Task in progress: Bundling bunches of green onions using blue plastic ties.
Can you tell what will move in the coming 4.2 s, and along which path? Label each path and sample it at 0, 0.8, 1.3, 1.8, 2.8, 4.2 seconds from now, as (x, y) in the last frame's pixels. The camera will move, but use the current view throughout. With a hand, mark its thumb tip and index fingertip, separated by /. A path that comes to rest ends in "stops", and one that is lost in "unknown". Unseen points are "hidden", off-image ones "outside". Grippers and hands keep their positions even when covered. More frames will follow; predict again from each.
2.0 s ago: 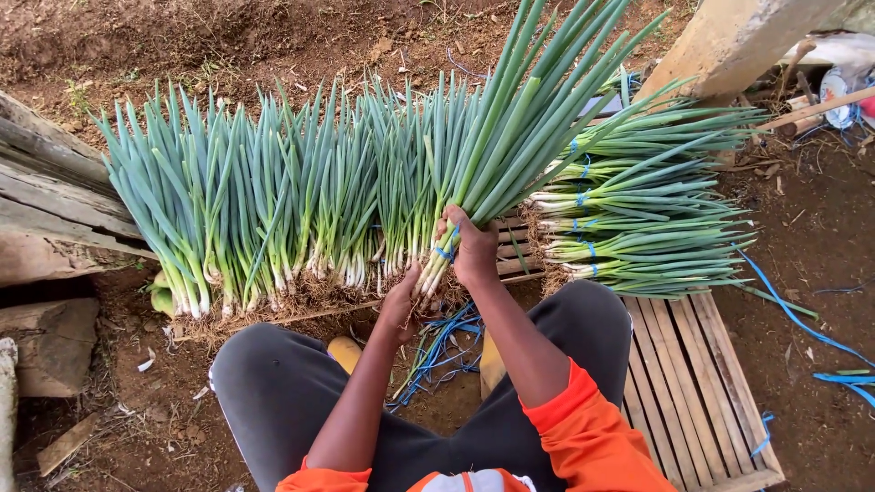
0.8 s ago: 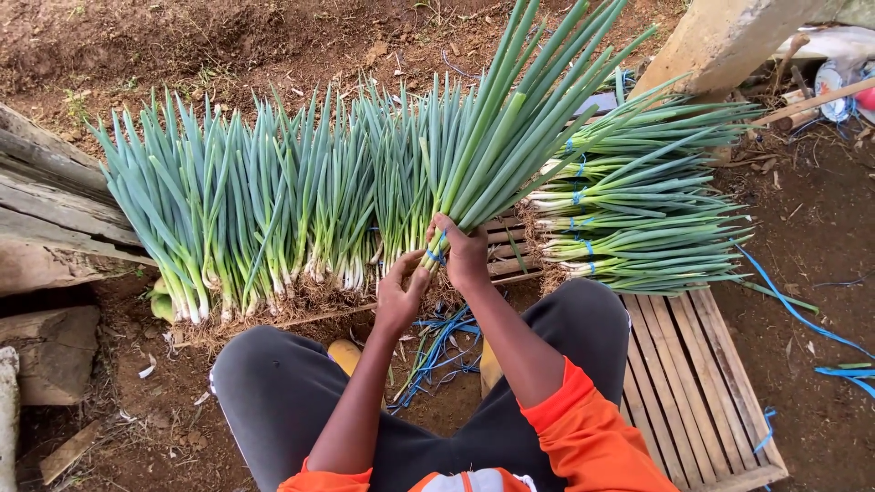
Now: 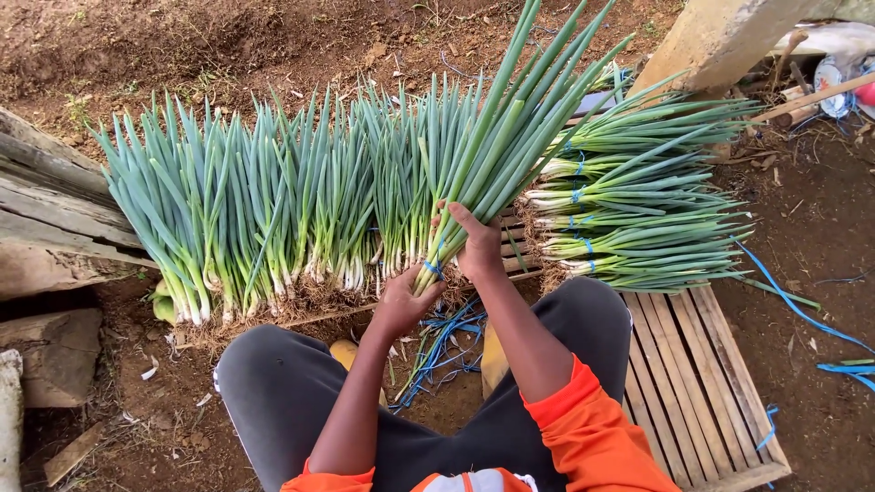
tied bunch of green onions: (489, 161) (514, 182) (524, 189) (529, 189) (605, 185) (701, 228)
left hand: (442, 285)/(438, 283) (434, 305)/(436, 300) (436, 312)/(436, 307) (438, 314)/(436, 311) (420, 273)/(420, 271) (551, 263)/(540, 263)
right hand: (448, 203)/(456, 197) (485, 196)/(502, 184) (506, 191)/(523, 179) (521, 193)/(516, 182) (632, 160)/(623, 146) (743, 209)/(730, 209)

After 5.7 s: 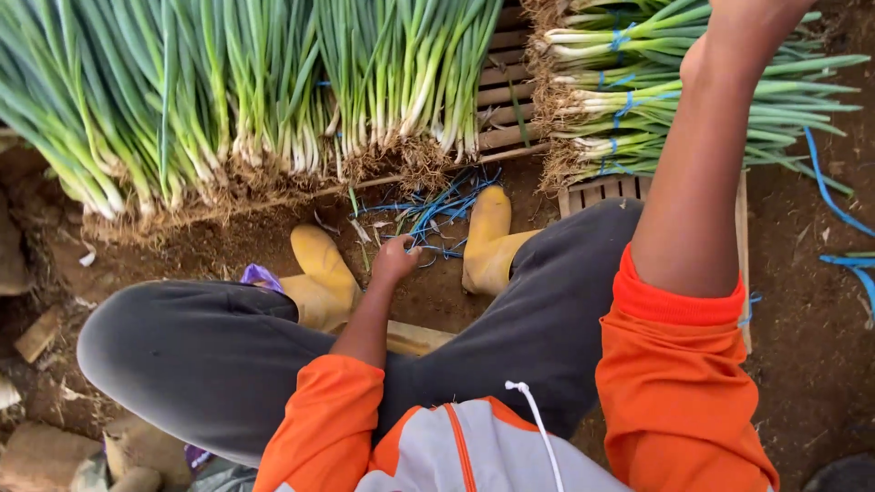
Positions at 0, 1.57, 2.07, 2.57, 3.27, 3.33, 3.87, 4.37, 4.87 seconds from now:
blue plastic tie: hidden hidden hidden (446, 190) (314, 119) (305, 109) (281, 29) (273, 10) (176, 61)
left hand: (417, 251)/(411, 242) (423, 239)/(424, 238) (459, 268)/(454, 244) (442, 209)/(439, 195) (280, 133)/(281, 127) (257, 127)/(260, 127) (163, 67)/(174, 96) (112, 63)/(128, 81) (143, 90)/(160, 101)

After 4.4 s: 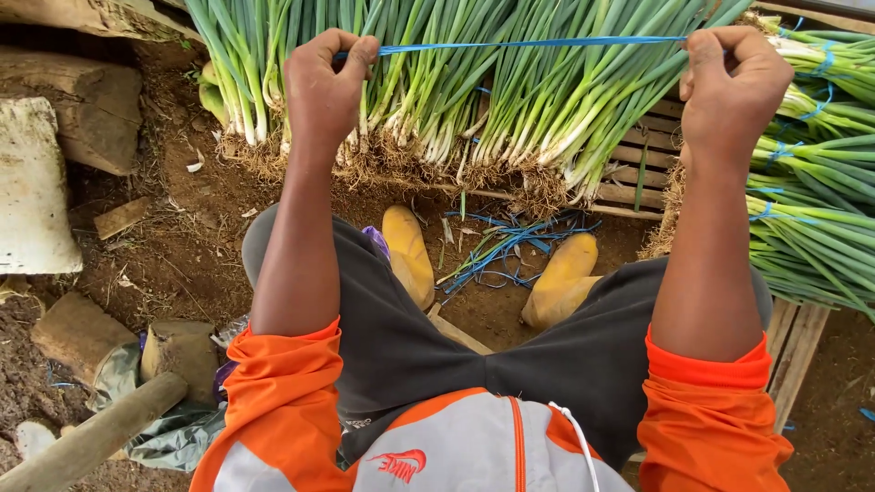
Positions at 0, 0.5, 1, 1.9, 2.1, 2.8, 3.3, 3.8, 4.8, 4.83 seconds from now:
blue plastic tie: (526, 44) (415, 56) (557, 77) (615, 152) (638, 162) (501, 130) (493, 132) (482, 136) (525, 145) (525, 145)
left hand: (371, 42)/(370, 59) (377, 70)/(384, 84) (513, 199)/(520, 199) (509, 265)/(499, 270) (492, 267)/(484, 266) (496, 141)/(498, 126) (485, 130)/(487, 131) (496, 142)/(482, 118) (491, 149)/(494, 138) (491, 148)/(493, 139)
right hand: (698, 34)/(694, 42) (612, 82)/(600, 86) (557, 103)/(539, 120) (678, 75)/(668, 69) (703, 60)/(688, 50) (515, 132)/(503, 149) (510, 139)/(500, 144) (507, 140)/(503, 143) (505, 150)/(498, 145) (505, 149)/(499, 144)

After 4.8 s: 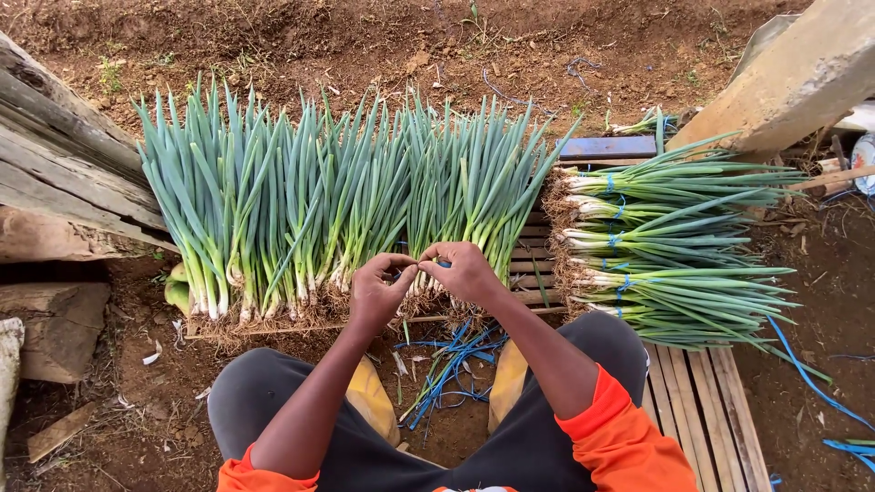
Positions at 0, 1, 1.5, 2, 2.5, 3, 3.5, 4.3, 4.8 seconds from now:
blue plastic tie: (437, 262) (433, 252) (437, 238) (431, 224) (421, 218) (438, 210) (538, 197) (535, 237) (529, 232)
left hand: (415, 269)/(415, 263) (391, 250)/(390, 256) (369, 241)/(370, 247) (357, 235)/(365, 242) (310, 229)/(322, 233) (322, 229)/(331, 233) (341, 260)/(321, 258) (328, 288)/(299, 284) (331, 282)/(316, 277)
right hand: (424, 267)/(419, 265) (438, 256)/(433, 254) (459, 239)/(456, 239) (487, 215)/(485, 218) (496, 213)/(493, 213) (522, 194)/(520, 197) (547, 189)/(549, 192) (551, 200)/(555, 202) (545, 192)/(548, 194)

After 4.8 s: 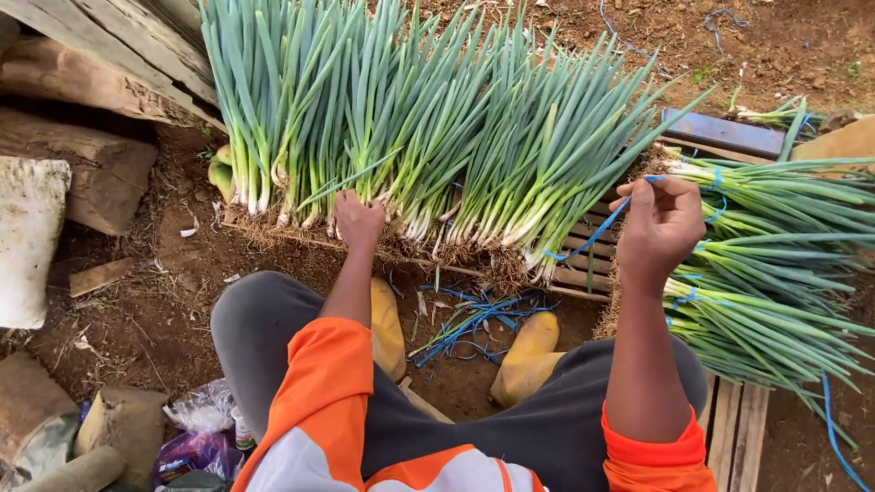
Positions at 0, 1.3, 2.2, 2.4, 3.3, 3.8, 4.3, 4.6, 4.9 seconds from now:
blue plastic tie: (606, 223) (587, 246) (572, 195) (572, 191) (560, 167) (579, 190) (575, 191) (566, 187) (573, 189)
loose handful of green onions: (383, 137) (389, 116) (575, 109) (575, 107) (535, 101) (538, 111) (503, 124) (510, 121) (519, 119)
left hand: (368, 203)/(354, 193) (396, 192)/(373, 181) (531, 222)/(519, 196) (523, 211)/(516, 187) (494, 159)/(502, 173) (497, 167)/(497, 195) (481, 190)/(481, 200) (491, 195)/(501, 194) (489, 187)/(499, 183)
right hand: (646, 180)/(649, 184) (592, 201)/(594, 197) (547, 189)/(538, 197) (550, 178)/(543, 203) (538, 174)/(548, 163) (553, 192)/(574, 169) (544, 198)/(565, 169) (542, 197)/(556, 171) (547, 194)/(557, 173)

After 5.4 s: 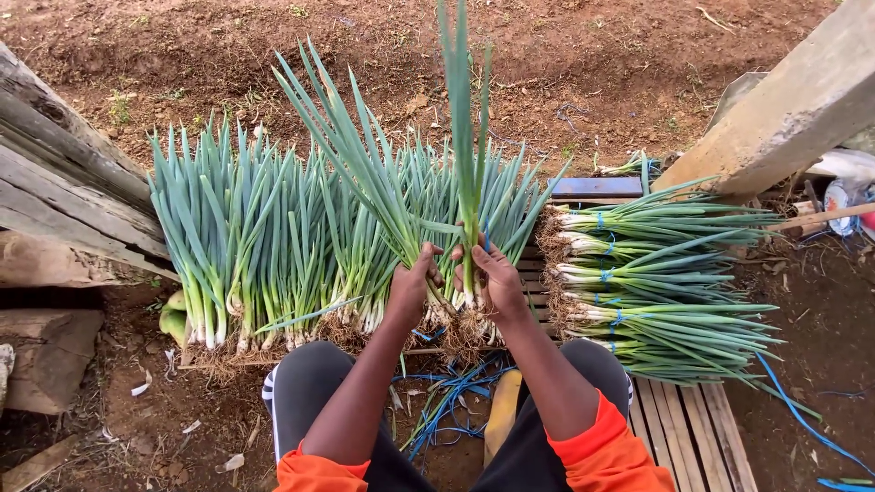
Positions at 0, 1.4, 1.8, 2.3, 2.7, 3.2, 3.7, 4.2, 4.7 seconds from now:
blue plastic tie: (487, 243) (455, 250) (448, 251) (447, 252) (441, 255) (473, 260) (470, 271) (460, 270) (468, 240)
loose handful of green onions: (431, 198) (409, 201) (408, 197) (407, 202) (398, 214) (344, 219) (378, 227) (379, 222) (391, 220)
left hand: (427, 247)/(440, 255) (439, 252)/(438, 256) (433, 254)/(437, 254) (438, 258)/(434, 259) (430, 260)/(425, 260) (393, 241)/(388, 248) (415, 250)/(417, 264) (419, 251)/(415, 256) (427, 256)/(423, 260)
right hand: (475, 246)/(463, 225) (440, 269)/(434, 249) (435, 269)/(432, 251) (439, 263)/(433, 257) (439, 273)/(426, 257) (449, 267)/(440, 259) (446, 278)/(441, 267) (436, 278)/(431, 267) (462, 252)/(442, 245)

